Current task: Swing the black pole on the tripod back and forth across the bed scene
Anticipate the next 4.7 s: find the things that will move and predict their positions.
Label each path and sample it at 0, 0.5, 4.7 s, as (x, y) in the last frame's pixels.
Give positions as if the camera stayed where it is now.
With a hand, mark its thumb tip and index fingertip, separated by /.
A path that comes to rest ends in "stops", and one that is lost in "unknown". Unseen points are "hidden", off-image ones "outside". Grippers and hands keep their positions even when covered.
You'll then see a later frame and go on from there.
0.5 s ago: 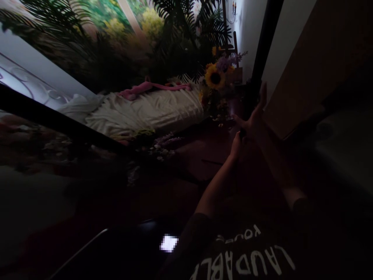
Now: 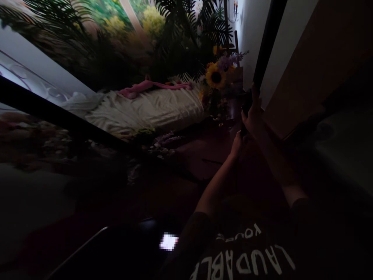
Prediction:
black telescopic light stand pole: (255, 87) (254, 92) (240, 121)
black telescopic light stand pole: (82, 127) (82, 127) (66, 111)
left hand: (246, 136)/(243, 130) (246, 136)/(244, 129) (173, 163)/(169, 158)

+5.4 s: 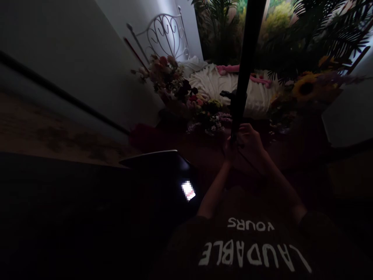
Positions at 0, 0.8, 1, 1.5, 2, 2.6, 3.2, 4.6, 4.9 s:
black telescopic light stand pole: (347, 150) (347, 150) (347, 150) (347, 150) (347, 150) (347, 150) outside outside outside
left hand: (234, 142)/(233, 137) (234, 141)/(232, 137) (234, 141)/(233, 137) (234, 142)/(233, 137) (234, 143)/(232, 138) (269, 167)/(266, 161) (309, 167)/(309, 158) stops
right hand: (236, 134)/(238, 129) (241, 153)/(241, 143) (241, 149)/(241, 141) (241, 145)/(243, 138) (249, 146)/(247, 144) (310, 179)/(303, 179) (318, 172)/(311, 173) (350, 144)/(350, 137) (345, 157)/(345, 151)

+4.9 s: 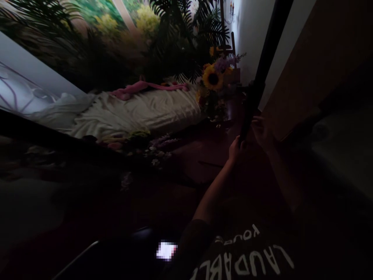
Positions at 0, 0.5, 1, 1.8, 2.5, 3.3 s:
black telescopic light stand pole: (256, 92) (256, 92) (256, 93) (256, 92) (255, 102) (255, 102)
black telescopic light stand pole: (73, 145) (73, 145) (73, 145) (73, 145) (73, 145) (60, 137)
left hand: (244, 141)/(243, 136) (243, 141)/(242, 136) (244, 141)/(242, 136) (244, 141)/(242, 136) (172, 181)/(173, 179) (169, 169)/(170, 166)
right hand: (252, 125)/(252, 119) (252, 140)/(252, 138) (252, 141)/(251, 141) (251, 142)/(249, 143) (231, 151)/(227, 155) (180, 166)/(178, 171)

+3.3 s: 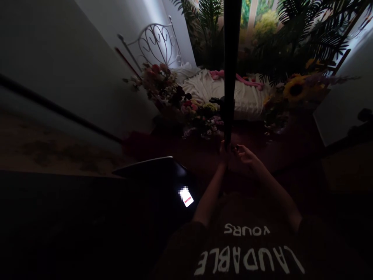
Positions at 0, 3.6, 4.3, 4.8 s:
black telescopic light stand pole: (356, 138) (356, 138) (356, 138) (366, 126)
black telescopic light stand pole: (229, 93) (230, 102) (224, 95) (224, 95)
left hand: (229, 144)/(228, 142) (231, 146)/(226, 142) (287, 163)/(284, 155) (306, 164)/(305, 160)

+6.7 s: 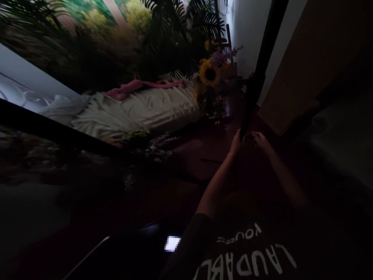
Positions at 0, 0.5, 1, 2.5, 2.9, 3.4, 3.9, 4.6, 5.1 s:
black telescopic light stand pole: (256, 86) (255, 86) (255, 86) (255, 86) (254, 86) (256, 87) (254, 90) (255, 88) (245, 116)
left hand: (246, 135)/(245, 132) (247, 135)/(246, 132) (246, 135)/(245, 132) (246, 135)/(244, 131) (246, 135)/(245, 131) (249, 136)/(244, 130) (246, 136)/(243, 128) (246, 135)/(242, 129) (226, 156)/(225, 155)
right hand: (251, 131)/(252, 136) (251, 131)/(250, 131) (248, 133)/(248, 135) (248, 137)/(250, 139) (248, 124)/(264, 95) (239, 106)/(244, 84) (236, 130)/(238, 114) (251, 131)/(250, 129) (247, 138)/(250, 141)

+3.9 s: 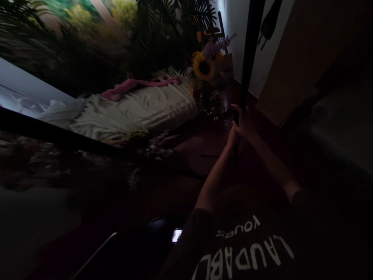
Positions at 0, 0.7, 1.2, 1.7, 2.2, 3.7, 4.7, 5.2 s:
black telescopic light stand pole: (246, 78) (247, 76) (239, 107) stops
black telescopic light stand pole: (73, 141) (73, 141) (73, 141) (73, 141) (56, 134) (17, 130) (50, 138) (64, 134)
left hand: (243, 129)/(240, 121) (243, 128)/(239, 122) (225, 150)/(223, 150) (170, 170)/(169, 166) (170, 161)/(168, 160) stops
right hand: (232, 122)/(233, 106) (248, 123)/(247, 122) (245, 131)/(247, 133) (211, 150)/(212, 150) (177, 160)/(183, 160) (149, 162)/(150, 157) (176, 159)/(175, 151) (177, 157)/(178, 156)

